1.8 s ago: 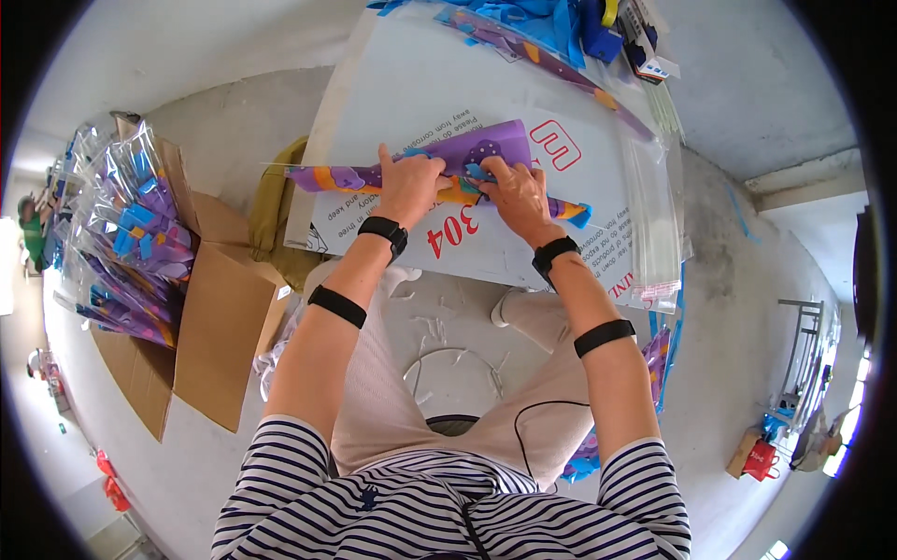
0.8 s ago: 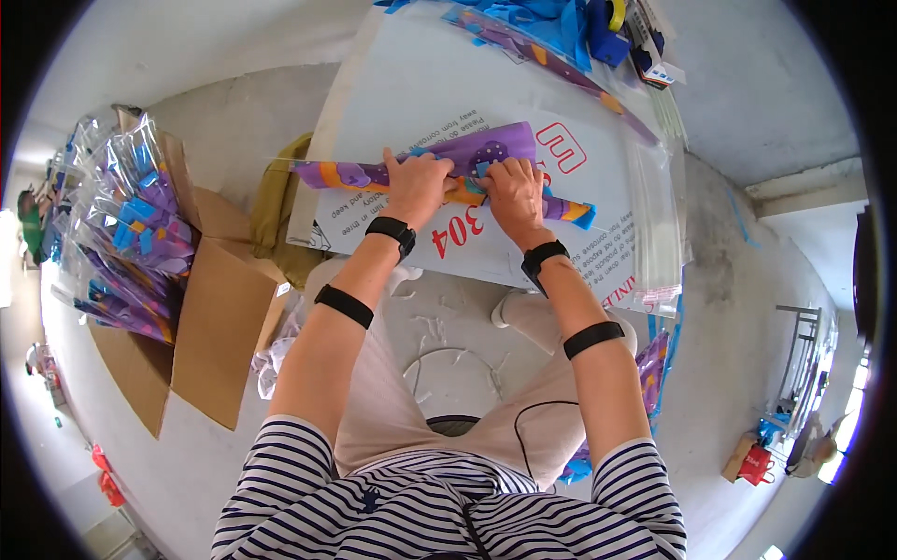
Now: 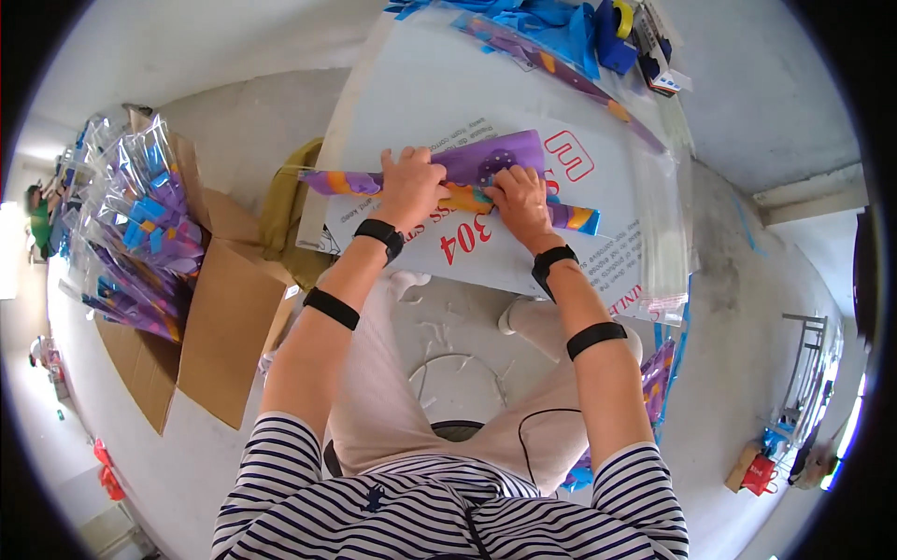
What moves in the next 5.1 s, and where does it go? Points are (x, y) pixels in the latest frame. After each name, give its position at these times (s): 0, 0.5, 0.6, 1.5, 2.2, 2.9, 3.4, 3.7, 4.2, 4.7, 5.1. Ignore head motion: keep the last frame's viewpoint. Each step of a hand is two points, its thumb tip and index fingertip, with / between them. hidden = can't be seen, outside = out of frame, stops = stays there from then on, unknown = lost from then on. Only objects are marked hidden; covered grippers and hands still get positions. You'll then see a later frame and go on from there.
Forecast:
left hand: (447, 194)/(439, 184) (428, 187)/(420, 187) (428, 185)/(418, 187) (425, 181)/(414, 180) (424, 182)/(425, 180) (434, 211)/(435, 198) (439, 210)/(436, 196) (437, 209)/(434, 196) (434, 208)/(434, 193) (431, 202)/(431, 190) (429, 174)/(426, 169)
right hand: (490, 193)/(497, 186) (490, 193)/(496, 184) (490, 193)/(495, 187) (491, 190)/(495, 186) (489, 193)/(500, 188) (484, 211)/(497, 190) (495, 197)/(509, 194) (501, 198)/(514, 194) (514, 216)/(520, 203) (537, 218)/(529, 204) (543, 187)/(548, 179)

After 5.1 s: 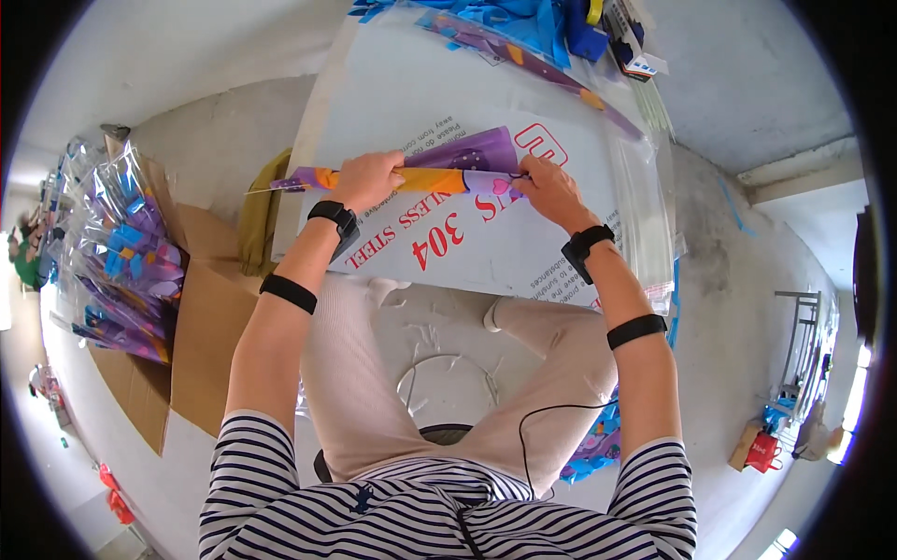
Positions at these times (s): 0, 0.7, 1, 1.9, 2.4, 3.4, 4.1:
purple patterned rolled kite: (430, 176) (428, 174) (428, 171) (426, 146) (424, 144) (422, 155) (497, 123)
left hand: (398, 178)/(394, 172) (398, 176)/(390, 165) (398, 175)/(399, 169) (399, 152)/(393, 154) (401, 155)/(396, 146) (438, 189)/(431, 145) (439, 257)/(430, 231)
right hand: (515, 181)/(520, 174) (524, 169)/(543, 159) (499, 190)/(497, 172) (458, 186)/(459, 142) (443, 171)/(447, 131) (453, 124)/(455, 133) (527, 65)/(530, 66)

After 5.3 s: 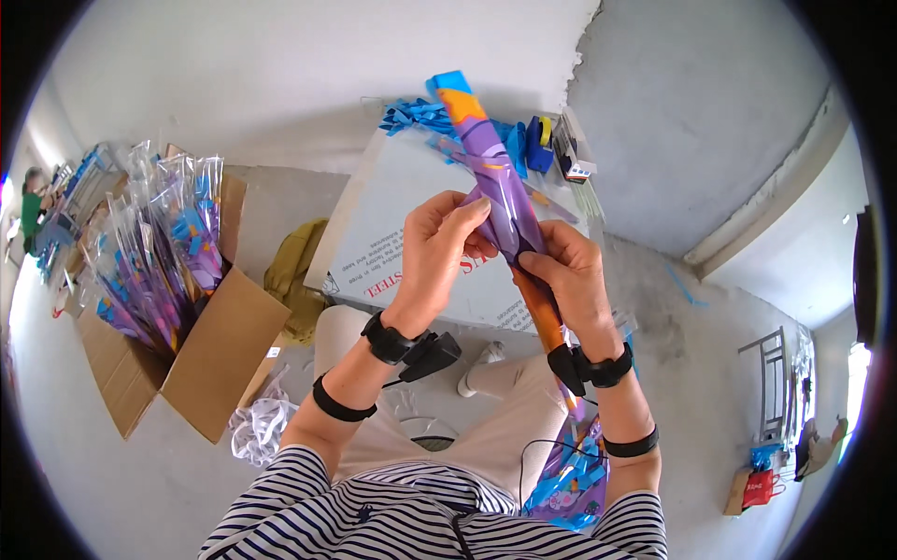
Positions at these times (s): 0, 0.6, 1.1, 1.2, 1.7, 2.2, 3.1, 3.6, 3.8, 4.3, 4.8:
purple patterned rolled kite: (527, 262) (522, 275) (525, 282) (528, 282) (522, 291) (517, 305) (528, 321) (543, 335) (541, 342) (536, 343) (561, 352)
left hand: (487, 205)/(488, 223) (490, 217)/(495, 212) (497, 227)/(496, 218) (498, 222)/(495, 213) (467, 203)/(467, 199) (445, 180)/(449, 181) (519, 281)/(517, 277) (445, 179)/(453, 185) (459, 185)/(464, 192) (506, 284)/(506, 266) (524, 299)/(517, 289)
right hand: (523, 260)/(518, 238) (514, 273)/(507, 267) (513, 278)/(511, 277) (514, 280)/(513, 280) (515, 285)/(512, 286) (511, 301)/(507, 308) (528, 318)/(529, 316) (542, 338)/(540, 337) (541, 342)/(539, 341) (536, 341)/(533, 340) (563, 350)/(560, 354)

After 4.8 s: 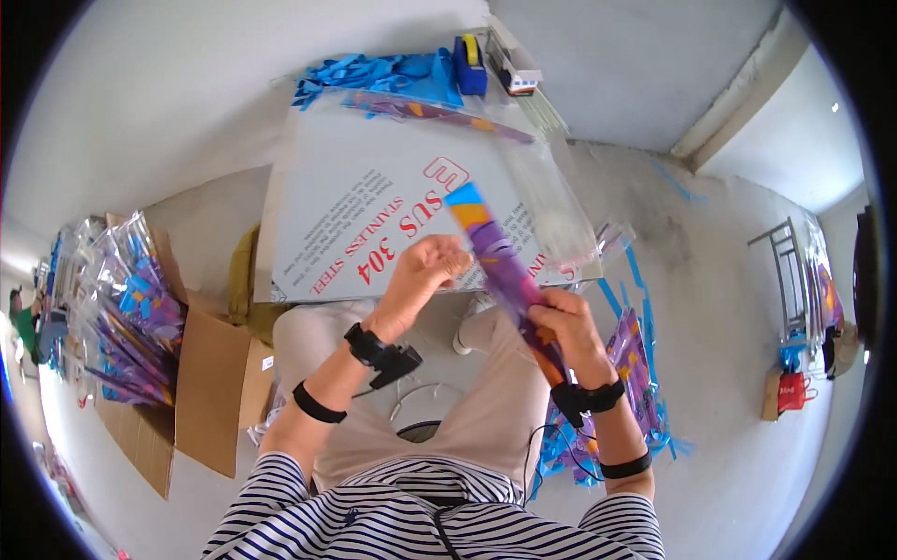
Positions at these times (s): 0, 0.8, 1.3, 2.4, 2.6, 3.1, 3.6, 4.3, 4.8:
purple patterned rolled kite: (531, 315) (599, 307) (592, 307) (589, 372) (582, 374) (565, 362) (567, 376) (539, 395) (547, 424)
clear plastic sleeve: hidden (532, 203) (456, 213) (442, 249) (440, 241) (456, 246) (416, 290) (419, 286) (416, 269)
left hand: (469, 263)/(463, 250) (515, 195)/(513, 179) (447, 222)/(446, 220) (476, 298)/(473, 301) (457, 278)/(457, 287) (459, 273)/(462, 287) (420, 319)/(422, 318) (441, 319)/(442, 322) (433, 295)/(428, 301)
right hand: (533, 312)/(532, 317) (604, 302)/(600, 309) (597, 300)/(591, 307) (596, 366)/(595, 367) (591, 371)/(586, 371) (573, 361)/(567, 366) (574, 373)/(569, 378) (541, 392)/(542, 396) (545, 420)/(551, 417)

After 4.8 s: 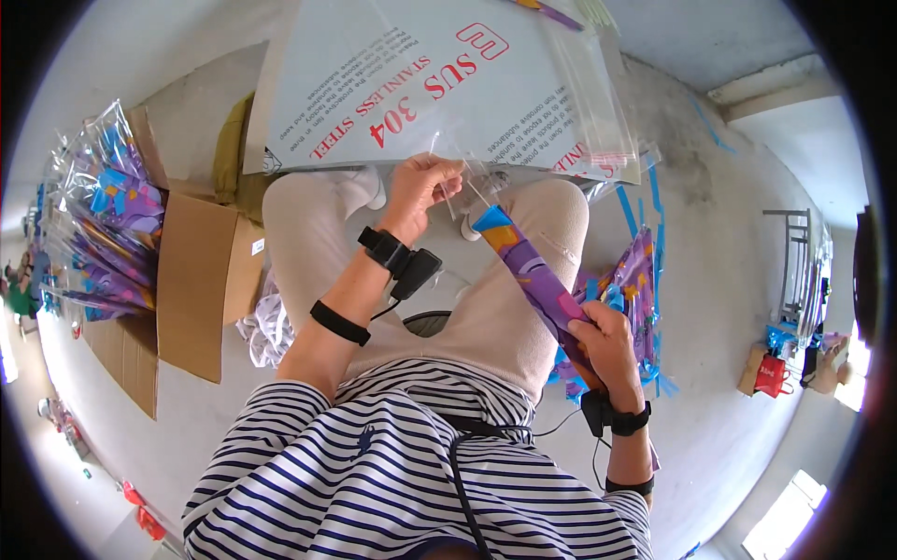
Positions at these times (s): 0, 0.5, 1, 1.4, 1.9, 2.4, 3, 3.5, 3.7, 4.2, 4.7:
purple patterned rolled kite: (573, 330) (564, 318) (557, 313) (561, 315) (614, 328) (614, 332) (605, 332) (600, 333) stops
clear plastic sleeve: (443, 133) (443, 135) (444, 134) (452, 137) (516, 168) (527, 169) (526, 155) (524, 151) stops
left hand: (460, 164)/(453, 170) (466, 167)/(468, 177) (470, 168)/(480, 180) (468, 189)/(479, 182) (502, 208)/(505, 199) (523, 217)/(518, 212) (516, 214)/(512, 216) (533, 228)/(525, 234) (531, 226)/(521, 232) (530, 225)/(517, 230) (528, 226)/(514, 227)
right hand: (573, 325)/(578, 324) (565, 316)/(568, 317) (556, 309)/(556, 317) (562, 312)/(556, 310) (621, 332)/(623, 319) (623, 331)/(625, 323) (614, 334)/(617, 323) (605, 331)/(608, 322) stops

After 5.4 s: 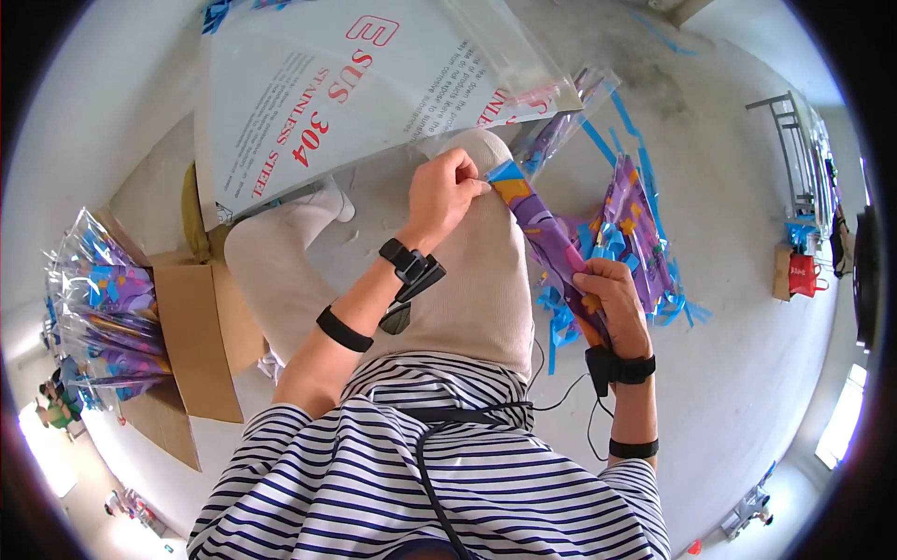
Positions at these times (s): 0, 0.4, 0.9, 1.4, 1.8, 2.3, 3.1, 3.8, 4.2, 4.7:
purple patterned rolled kite: (577, 283) (578, 285) (593, 290) (613, 304) (598, 297) (591, 302) (589, 306) (592, 309) (588, 324) (597, 330)
clear plastic sleeve: (437, 109) (439, 110) (454, 113) (455, 115) (453, 116) (448, 111) (451, 104) (465, 103) (464, 110) (454, 112)
left hand: (483, 185)/(468, 182) (480, 181)/(480, 178) (486, 189)/(488, 181) (479, 192)/(501, 189) (478, 192)/(495, 185) (483, 194)/(484, 181) (472, 170)/(468, 165) (498, 169)/(489, 165) (486, 176)/(481, 177) (480, 172)/(471, 168)
right hand: (581, 278)/(586, 265) (584, 280)/(589, 268) (602, 282)/(602, 271) (624, 300)/(627, 288) (608, 292)/(608, 281) (600, 297)/(600, 285) (599, 306)/(603, 292) (602, 305)/(604, 297) (594, 321)/(595, 313) (604, 326)/(607, 312)

